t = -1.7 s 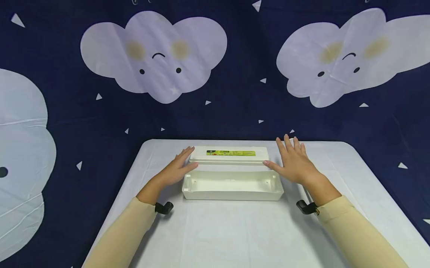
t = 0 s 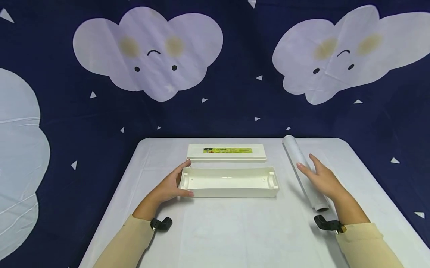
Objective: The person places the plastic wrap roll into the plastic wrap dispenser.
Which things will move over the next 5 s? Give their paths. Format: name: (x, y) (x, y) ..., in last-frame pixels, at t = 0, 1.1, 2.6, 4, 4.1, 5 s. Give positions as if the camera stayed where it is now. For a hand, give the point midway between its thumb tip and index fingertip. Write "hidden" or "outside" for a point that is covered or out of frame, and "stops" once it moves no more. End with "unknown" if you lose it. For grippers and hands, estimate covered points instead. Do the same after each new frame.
plastic wrap roll: (305, 172) (304, 171) (304, 171) (290, 157) (288, 157) (275, 158)
right hand: (307, 159) (304, 165) (306, 168) (291, 155) (290, 155) (277, 157)

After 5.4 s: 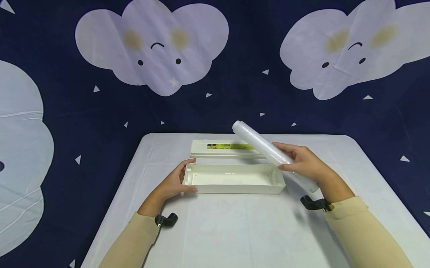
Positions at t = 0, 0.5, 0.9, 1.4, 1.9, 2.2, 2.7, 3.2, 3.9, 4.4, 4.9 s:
plastic wrap roll: (275, 156) (269, 158) (264, 159) (258, 165) (253, 171) (251, 172) (248, 173) (245, 174) (241, 176) (239, 176) (236, 175)
right hand: (276, 155) (271, 158) (266, 160) (260, 165) (256, 171) (255, 172) (253, 174) (250, 175) (245, 176) (243, 176) (240, 175)

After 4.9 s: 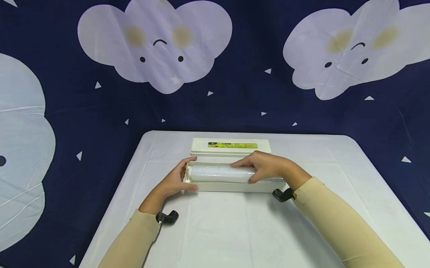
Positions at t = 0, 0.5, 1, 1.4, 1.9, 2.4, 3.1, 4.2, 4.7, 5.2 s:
right hand: (241, 174) (240, 175) (238, 175) (238, 174) (238, 174) (237, 175) (238, 176) (238, 177) (241, 174) (245, 166)

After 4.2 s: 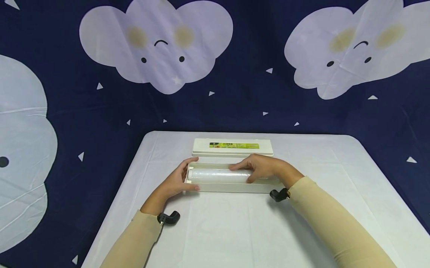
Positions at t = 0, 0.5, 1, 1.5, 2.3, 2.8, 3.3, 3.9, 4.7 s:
left hand: (199, 173) (199, 173) (199, 173) (199, 173) (199, 173) (199, 173) (199, 173) (199, 173) (190, 157)
right hand: (239, 177) (242, 174) (247, 167) (267, 161) (279, 167) (278, 174) stops

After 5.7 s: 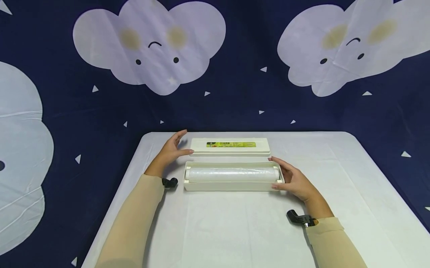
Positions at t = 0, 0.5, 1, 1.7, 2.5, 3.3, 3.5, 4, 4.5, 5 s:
left hand: (190, 140) (193, 141) (197, 146) stops
right hand: (273, 173) (273, 173) (273, 173) (273, 173) (272, 173) (280, 161) (281, 152) (270, 146) stops

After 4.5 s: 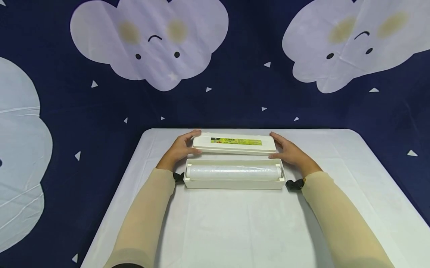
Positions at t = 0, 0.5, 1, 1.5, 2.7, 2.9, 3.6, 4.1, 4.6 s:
white dispenser lid with green label: (234, 143) (233, 143) (233, 141) (233, 148) (233, 168) stops
left hand: (201, 143) (199, 143) (197, 142) (194, 148) (191, 170) stops
right hand: (270, 145) (270, 142) (273, 140) (277, 147) (280, 167) stops

